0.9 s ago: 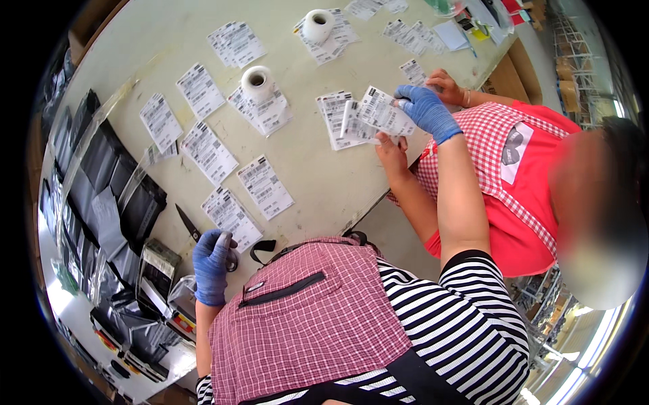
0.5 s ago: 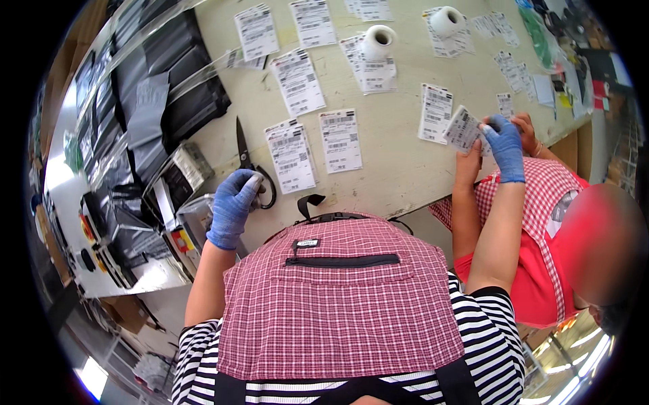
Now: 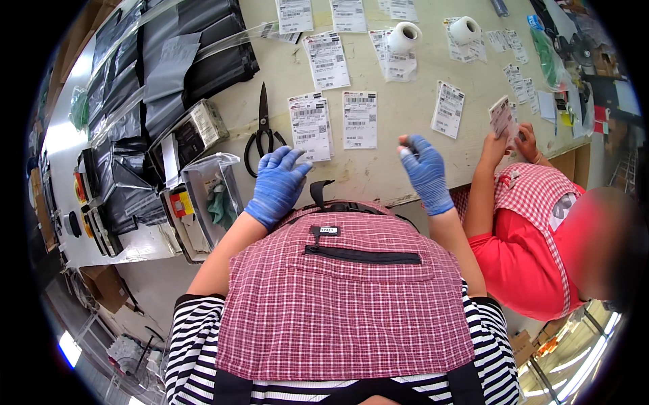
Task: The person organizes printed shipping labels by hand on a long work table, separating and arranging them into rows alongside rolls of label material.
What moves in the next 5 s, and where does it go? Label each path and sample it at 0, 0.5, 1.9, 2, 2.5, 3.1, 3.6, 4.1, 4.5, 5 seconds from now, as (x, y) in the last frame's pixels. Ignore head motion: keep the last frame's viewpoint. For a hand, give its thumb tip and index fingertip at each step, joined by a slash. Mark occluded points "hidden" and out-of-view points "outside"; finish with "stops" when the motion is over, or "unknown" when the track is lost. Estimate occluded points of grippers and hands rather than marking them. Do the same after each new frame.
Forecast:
stack of white shipping labels: (310, 128) (310, 128) (310, 128) (310, 128) (310, 128) (312, 132) (304, 126) (320, 133) (310, 144) (285, 147)
white printed shipping label: (360, 119) (360, 119) (353, 131) (356, 133) (330, 135) hidden hidden hidden hidden hidden
left hand: (301, 177)/(308, 163) (304, 182)/(309, 162) (283, 143)/(286, 125) (286, 137)/(291, 120) (291, 123)/(294, 105) (308, 116)/(298, 102) (297, 125)/(295, 107) (290, 108)/(286, 95) (311, 141)/(324, 137) (283, 140)/(295, 132)
right hand: (401, 149)/(402, 139) (365, 153)/(365, 137) (358, 134)/(357, 132) (363, 135)/(361, 132) (338, 138)/(343, 137) (326, 139)/(333, 131) (323, 136)/(325, 125) (327, 149)/(328, 143) (322, 162)/(323, 160) (371, 111)/(375, 102)

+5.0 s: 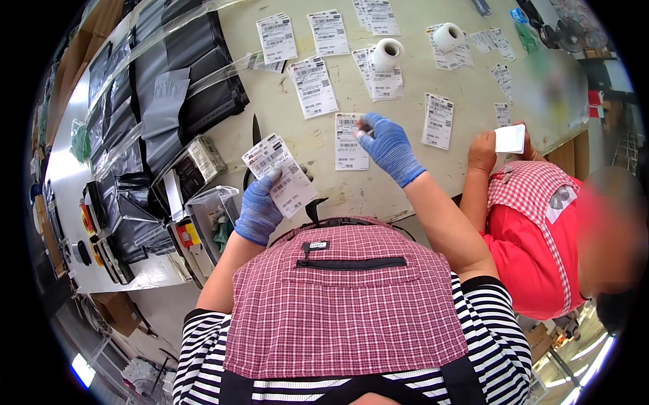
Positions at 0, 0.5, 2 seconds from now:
stack of white shipping labels: (280, 175) (280, 166) (274, 162)
left hand: (278, 168)/(289, 159) (254, 140)/(279, 114) (264, 149)/(298, 141)
right hand: (359, 131)/(363, 121) (325, 184)/(328, 193) (363, 146)/(368, 128)

